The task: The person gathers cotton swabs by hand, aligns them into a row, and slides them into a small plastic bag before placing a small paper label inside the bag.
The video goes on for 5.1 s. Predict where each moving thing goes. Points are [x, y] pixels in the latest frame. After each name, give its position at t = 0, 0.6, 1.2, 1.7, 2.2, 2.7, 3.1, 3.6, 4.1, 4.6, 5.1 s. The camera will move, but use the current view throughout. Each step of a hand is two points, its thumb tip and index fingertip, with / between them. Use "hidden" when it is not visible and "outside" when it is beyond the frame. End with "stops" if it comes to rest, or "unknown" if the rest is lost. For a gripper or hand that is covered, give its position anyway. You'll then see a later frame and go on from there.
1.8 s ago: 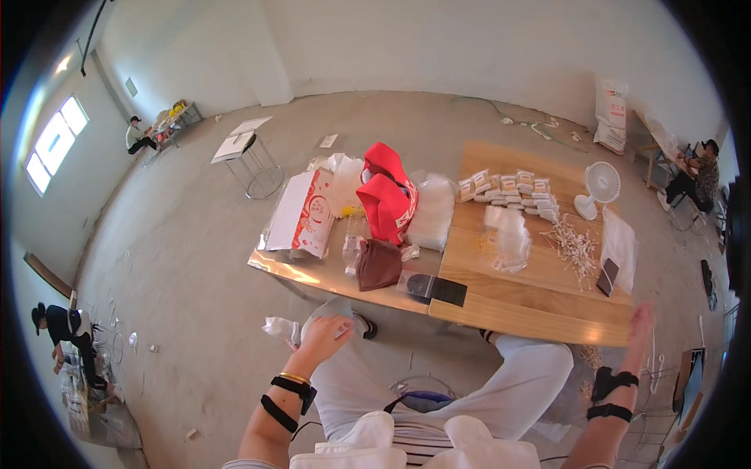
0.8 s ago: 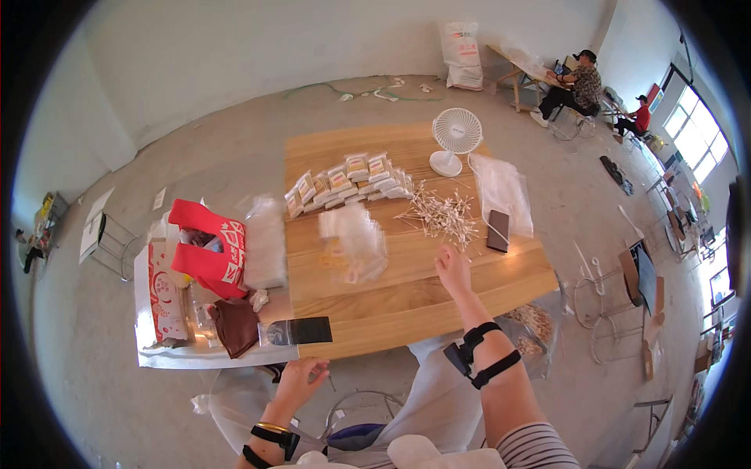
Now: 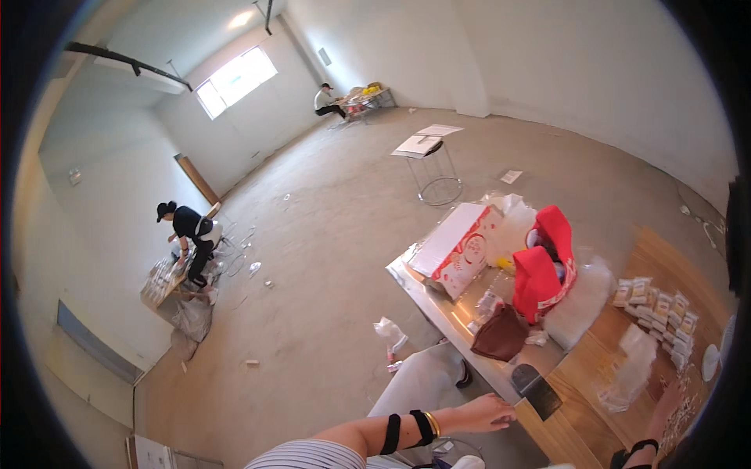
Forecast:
left hand: [505, 427]/[510, 419] [496, 429]/[502, 422] [482, 430]/[491, 422] [488, 445]/[494, 440] [489, 445]/[500, 435] [479, 428]/[484, 421] [473, 422]/[479, 415] stops
right hand: [672, 387]/[676, 380] [646, 411]/[652, 403] [616, 428]/[625, 414] [595, 435]/[637, 423] [603, 414]/[611, 409] [625, 417]/[637, 406] [631, 416]/[640, 412] stops

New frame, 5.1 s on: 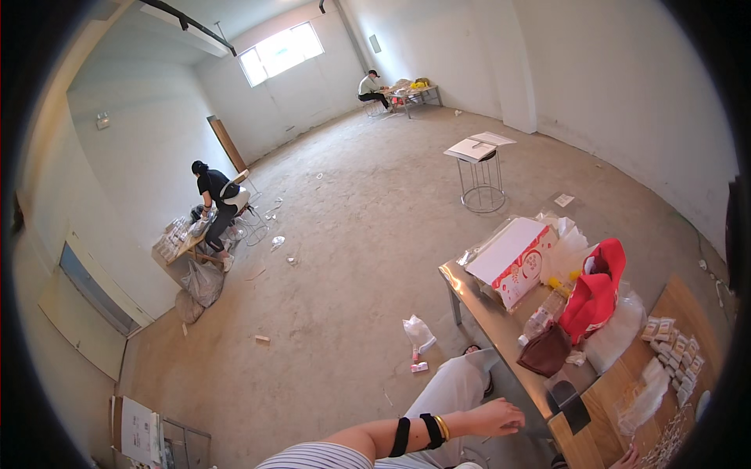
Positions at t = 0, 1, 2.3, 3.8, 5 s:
row of cotton swabs: hidden hidden [616, 443] [602, 456] [599, 452]
left hand: [514, 432]/[518, 426] [516, 435]/[522, 429] [601, 440]/[632, 418] outside/[605, 445] [587, 460]/[607, 442]
right hand: [630, 448]/[633, 449] [628, 457]/[634, 455] [606, 458]/[621, 446] [612, 466]/[616, 463] [621, 455]/[632, 450]

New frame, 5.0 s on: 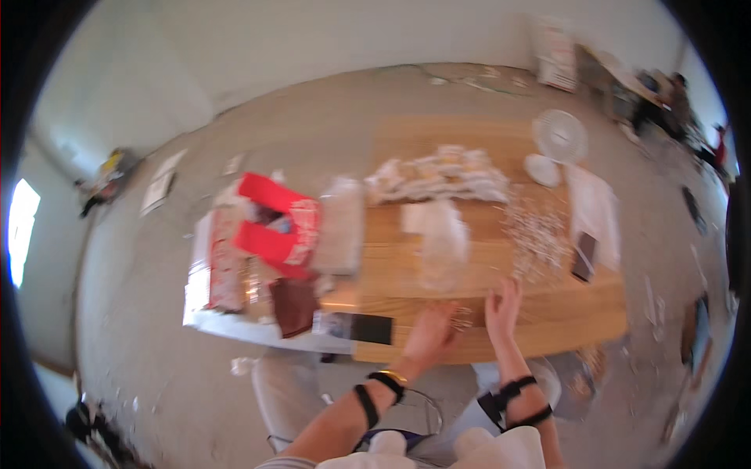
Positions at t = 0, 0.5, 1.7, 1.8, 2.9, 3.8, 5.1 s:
row of cotton swabs: [460, 318] [456, 319] [466, 320] [467, 319] [475, 318] [455, 324] [457, 323]
left hand: [457, 333]/[456, 304] [454, 336]/[455, 305] [466, 332]/[465, 298] [466, 331]/[465, 298] [472, 333]/[472, 299] [456, 335]/[451, 297] [452, 337]/[455, 304]
right hand: [493, 292]/[499, 280] [507, 272]/[530, 262] [527, 284]/[532, 282] [528, 284]/[533, 282] [490, 322]/[489, 305] [467, 308]/[456, 294] [506, 301]/[505, 297]

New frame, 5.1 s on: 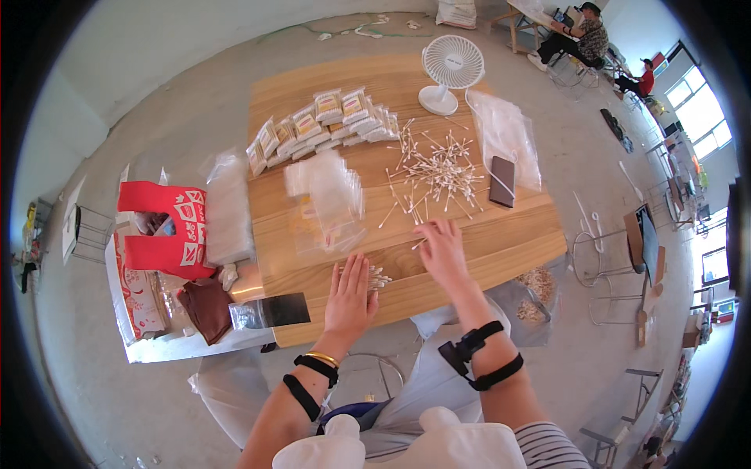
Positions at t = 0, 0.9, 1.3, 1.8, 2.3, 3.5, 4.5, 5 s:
row of cotton swabs: [373, 278] [377, 277] [376, 275] [366, 281] [363, 283] [367, 285] [365, 283] [359, 283]
left hand: [373, 294]/[364, 259] [376, 295]/[368, 262] [377, 295]/[365, 260] [376, 299]/[360, 259] [379, 306]/[357, 267] [385, 321]/[368, 275] [386, 331]/[370, 290] [385, 328]/[363, 288]
right hand: [420, 243]/[418, 239] [409, 217]/[423, 210] [385, 256]/[388, 252] [371, 260]/[364, 253] [400, 257]/[395, 250] [406, 253]/[402, 251] [407, 251]/[405, 248] [402, 255]/[397, 251]

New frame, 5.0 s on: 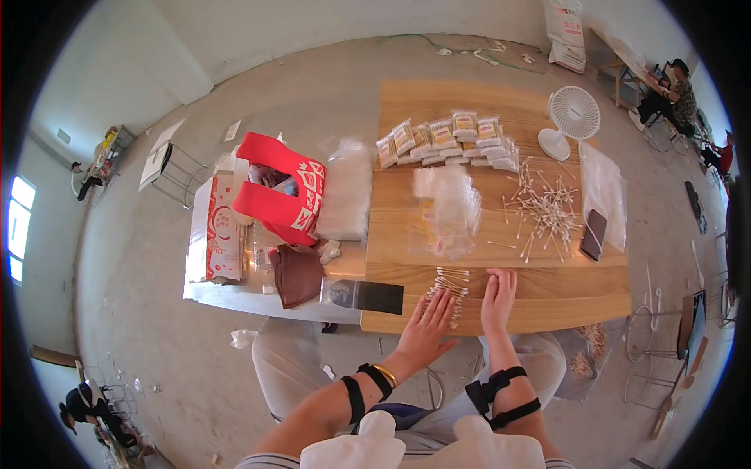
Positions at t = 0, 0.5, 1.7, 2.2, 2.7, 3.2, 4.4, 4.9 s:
left hand: [458, 340]/[451, 298] [465, 325]/[454, 281] [461, 331]/[452, 286] [469, 317]/[455, 273] [457, 342]/[449, 297] stops
right hand: [495, 277]/[491, 272] [494, 277]/[491, 273] [493, 276]/[490, 271] [493, 277]/[489, 272] [492, 276]/[489, 271] [471, 288]/[473, 284] [456, 287]/[460, 286] [453, 281]/[456, 275]

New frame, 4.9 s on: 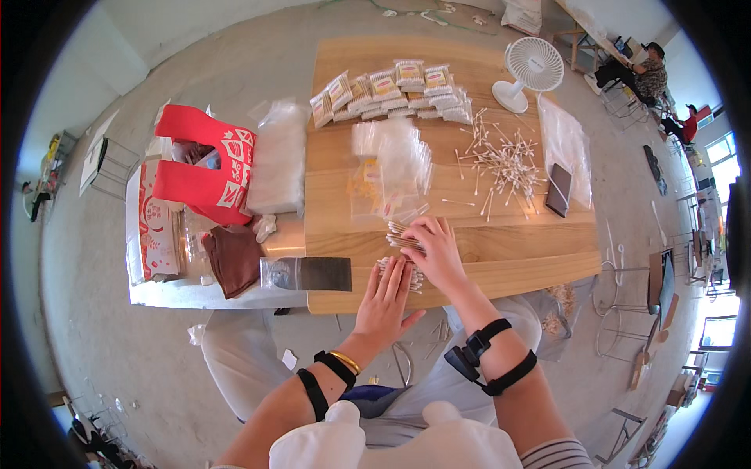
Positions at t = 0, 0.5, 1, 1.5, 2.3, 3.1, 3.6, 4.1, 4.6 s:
row of cotton swabs: [404, 273] [397, 265] [399, 264] [400, 267] [402, 264] [407, 261] [405, 262] [409, 256] [392, 258]
small bunch of cotton swabs: [402, 234] [488, 212] stops
single cotton swab: [458, 202] [458, 202] [458, 202] [441, 232] hidden hidden hidden hidden hidden
left hand: [423, 311]/[406, 265] [423, 298]/[401, 254] [413, 298]/[396, 252] [413, 297]/[397, 252] [410, 295]/[396, 250] [415, 298]/[400, 250] [411, 297]/[399, 254] [422, 294]/[400, 241] [402, 301]/[375, 249]
right hand: [407, 247]/[410, 240] [481, 231]/[488, 220] [418, 256]/[418, 246] [454, 235]/[457, 233] [412, 284]/[421, 243] [418, 291]/[430, 251] [415, 282]/[422, 245] [420, 273]/[432, 242] [420, 273]/[436, 241]

